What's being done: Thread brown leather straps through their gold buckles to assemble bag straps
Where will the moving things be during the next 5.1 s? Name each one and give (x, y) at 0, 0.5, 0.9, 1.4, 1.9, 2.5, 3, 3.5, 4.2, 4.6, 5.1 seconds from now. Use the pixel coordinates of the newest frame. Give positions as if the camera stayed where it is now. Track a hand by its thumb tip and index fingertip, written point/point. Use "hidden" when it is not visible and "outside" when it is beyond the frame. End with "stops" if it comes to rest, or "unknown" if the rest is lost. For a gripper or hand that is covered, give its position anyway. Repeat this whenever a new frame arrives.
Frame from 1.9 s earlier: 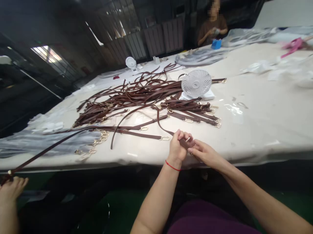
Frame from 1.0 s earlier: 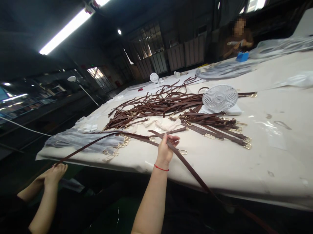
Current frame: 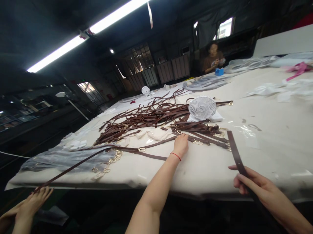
long brown leather strap: (247, 183) (244, 184) (236, 182) (227, 180) (219, 182) (221, 195) (222, 193) (216, 186) (204, 180) (204, 181) (209, 185)
short brown strap with gold buckle: (186, 142) (188, 143) (170, 128) (171, 149) (167, 147) (162, 149) (162, 148) (164, 150) (170, 155) (172, 156) (173, 156)
right hand: (238, 175)/(229, 168) (237, 183)/(229, 179) (223, 164)/(216, 163) (219, 166)/(212, 164) (213, 172)/(209, 170) (212, 184)/(208, 182) (214, 185)/(209, 184) (206, 178)/(209, 184) (198, 175)/(202, 179) (194, 171)/(198, 171) (191, 162)/(189, 159)

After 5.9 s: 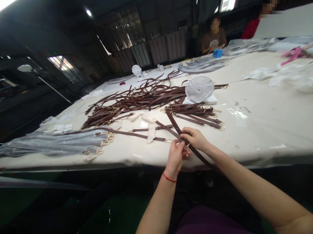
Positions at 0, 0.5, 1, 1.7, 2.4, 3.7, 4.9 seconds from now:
left hand: (185, 142)/(182, 142) (187, 141)/(184, 138) stops
right hand: (181, 136)/(183, 138) (181, 135)/(182, 137) (180, 137)/(182, 139) (180, 134)/(183, 136) (180, 136)/(182, 138) (184, 140)/(184, 140) (190, 140)/(188, 140)

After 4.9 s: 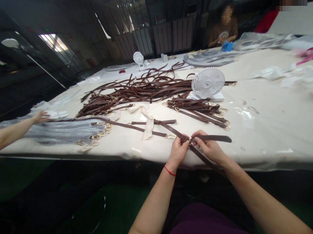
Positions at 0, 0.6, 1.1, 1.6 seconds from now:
right hand: (195, 138)/(192, 138) (191, 137)/(189, 138) (181, 132)/(184, 133) (191, 139)/(194, 145)

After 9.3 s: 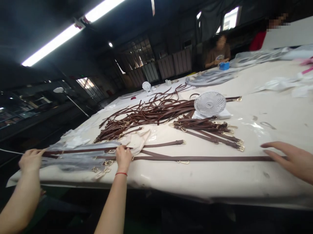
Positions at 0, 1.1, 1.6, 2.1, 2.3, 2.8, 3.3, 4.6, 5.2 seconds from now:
long brown leather strap: hidden (149, 109) (144, 126) (157, 136) (163, 133) (178, 135) (203, 141) (237, 186) (269, 191)
cream cloth rag: (136, 140) hidden (144, 143) stops
left hand: (131, 148)/(128, 148) (152, 111)/(153, 111) (137, 128)/(140, 131) (132, 127)/(136, 130) (140, 129)/(144, 130) (164, 131)/(164, 133) (233, 169)/(239, 181) (209, 158)/(219, 161) (202, 138)/(205, 134)
right hand: (257, 150)/(252, 148) (209, 160)/(204, 157) (187, 157)/(184, 141) (193, 168)/(184, 172) (202, 169)/(193, 171) (226, 179)/(224, 186) (238, 180)/(231, 184) unknown

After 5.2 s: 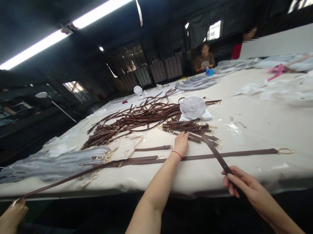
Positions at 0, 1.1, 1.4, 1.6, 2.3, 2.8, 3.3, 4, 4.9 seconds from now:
long brown leather strap: (234, 182) (210, 173) (214, 181) (222, 192) (226, 186) (224, 190) (213, 178) (205, 174) (206, 177)
short brown strap with gold buckle: (190, 138) (184, 156) (179, 156) (175, 149) (175, 148) (176, 148) (180, 148) (184, 151) (184, 155)
left hand: (185, 140)/(189, 136) (193, 167)/(199, 170) (187, 165)/(189, 166) (181, 161)/(182, 161) (180, 158)/(181, 159) (182, 159)/(182, 159) (188, 161)/(188, 163) (192, 159)/(192, 163) (200, 166)/(198, 170)
right hand: (228, 174)/(223, 174) (199, 172)/(201, 176) (207, 171)/(206, 177) (212, 180)/(209, 180) (223, 182)/(216, 177) (223, 188)/(216, 185) (210, 176)/(213, 183) (202, 173)/(204, 173) (201, 171)/(204, 175)

